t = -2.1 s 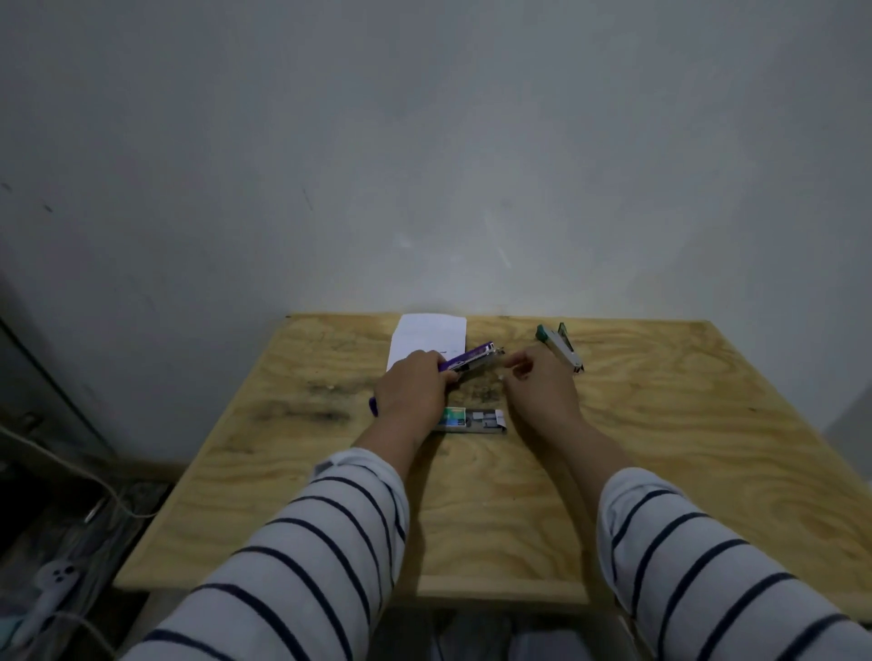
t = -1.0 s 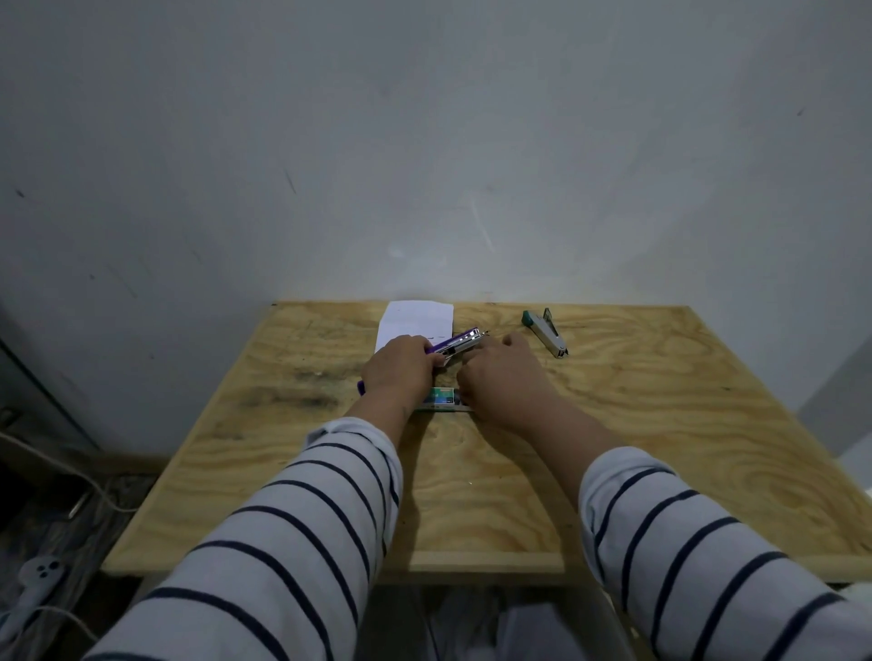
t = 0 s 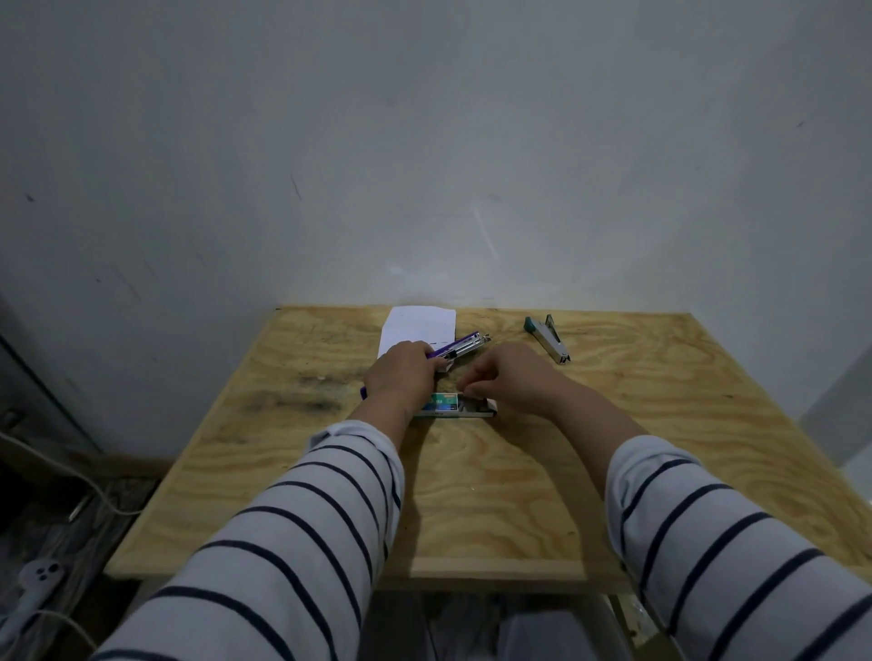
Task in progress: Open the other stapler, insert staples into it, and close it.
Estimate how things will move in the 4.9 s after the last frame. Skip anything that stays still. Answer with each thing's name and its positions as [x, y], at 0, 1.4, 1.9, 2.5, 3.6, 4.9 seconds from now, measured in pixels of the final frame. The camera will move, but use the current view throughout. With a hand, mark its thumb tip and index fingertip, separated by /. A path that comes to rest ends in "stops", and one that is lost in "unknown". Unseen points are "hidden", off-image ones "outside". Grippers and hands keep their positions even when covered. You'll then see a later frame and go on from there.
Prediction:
purple stapler: [452, 350] [453, 350] [467, 343] [473, 351] [466, 350] [491, 328]
small strip of staples: hidden [507, 398] [488, 330] [490, 342] hidden hidden
left hand: [438, 352]/[434, 356] [440, 352]/[434, 355] [454, 334]/[456, 348] [466, 341]/[465, 357] [449, 344]/[448, 359] [472, 344]/[485, 259]
right hand: [465, 389]/[455, 383] [508, 396]/[504, 389] [491, 326]/[487, 322] [496, 333]/[488, 332] [515, 337]/[514, 322] [504, 303]/[506, 294]

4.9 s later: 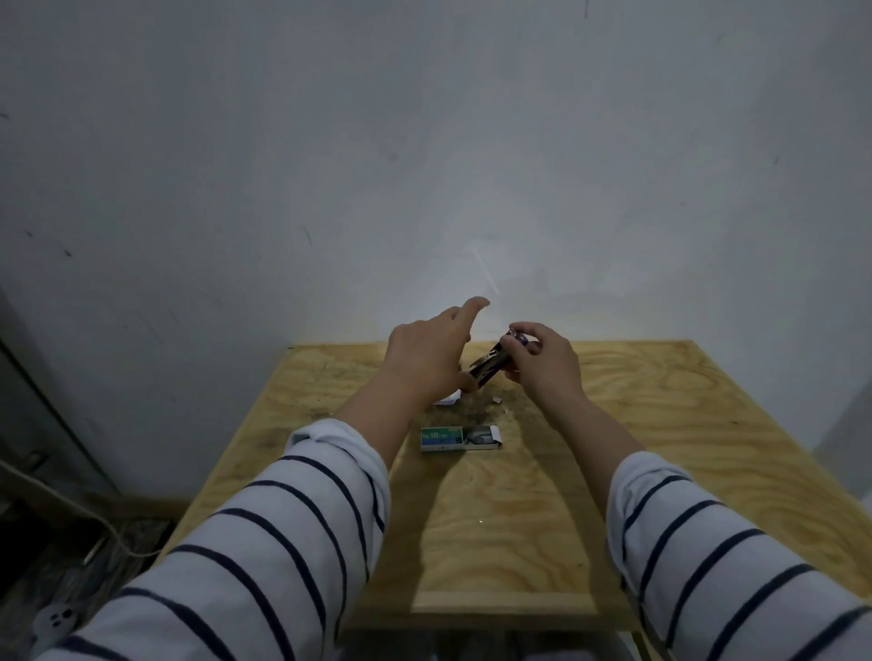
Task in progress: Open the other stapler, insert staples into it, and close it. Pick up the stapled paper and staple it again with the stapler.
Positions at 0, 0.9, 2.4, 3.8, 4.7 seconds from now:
purple stapler: [493, 361] [494, 367] [473, 363] [483, 350] [483, 358]
folded white paper: [447, 398] [435, 370] [436, 295] [450, 290] [448, 290]
left hand: [475, 377]/[485, 297] [427, 368]/[409, 349] [429, 318]/[413, 310] [446, 312]/[434, 306] [461, 308]/[449, 322]
right hand: [504, 337]/[506, 328] [507, 325]/[504, 349] [459, 337]/[455, 350] [467, 321]/[462, 345] [462, 333]/[458, 338]

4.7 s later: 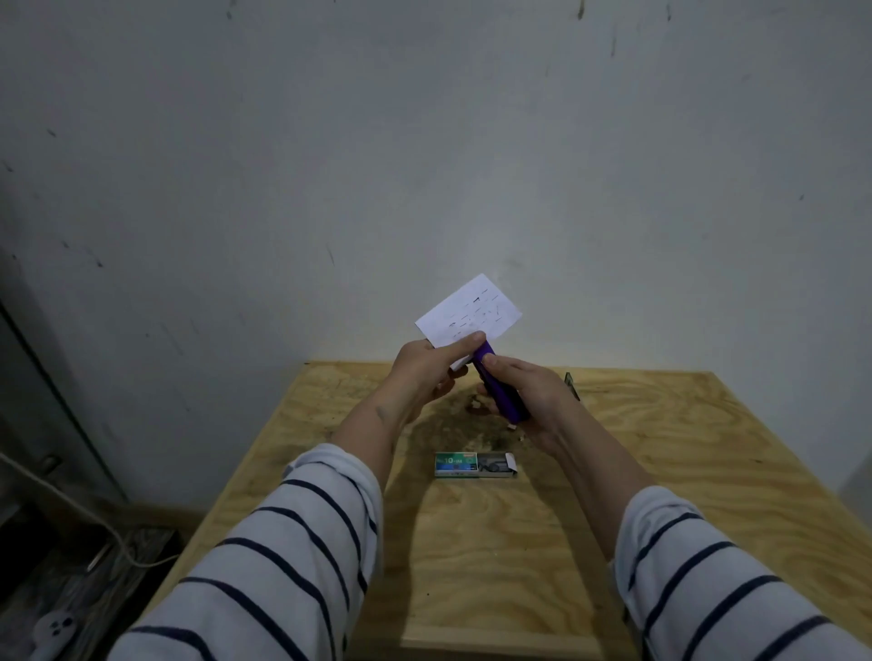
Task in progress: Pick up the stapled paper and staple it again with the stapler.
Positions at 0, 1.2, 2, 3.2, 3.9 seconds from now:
purple stapler: [501, 384] [510, 376] [531, 404] [541, 421] [541, 421]
folded white paper: [469, 315] [456, 328] [441, 396] [442, 404] [442, 404]
left hand: [482, 333]/[467, 345] [439, 346]/[428, 340] [451, 405]/[433, 389] [466, 467]/[458, 441] [480, 477]/[477, 445]
right hand: [481, 358]/[476, 363] [500, 367]/[504, 360] [521, 403]/[548, 394] [524, 471]/[514, 454] [496, 476]/[488, 447]

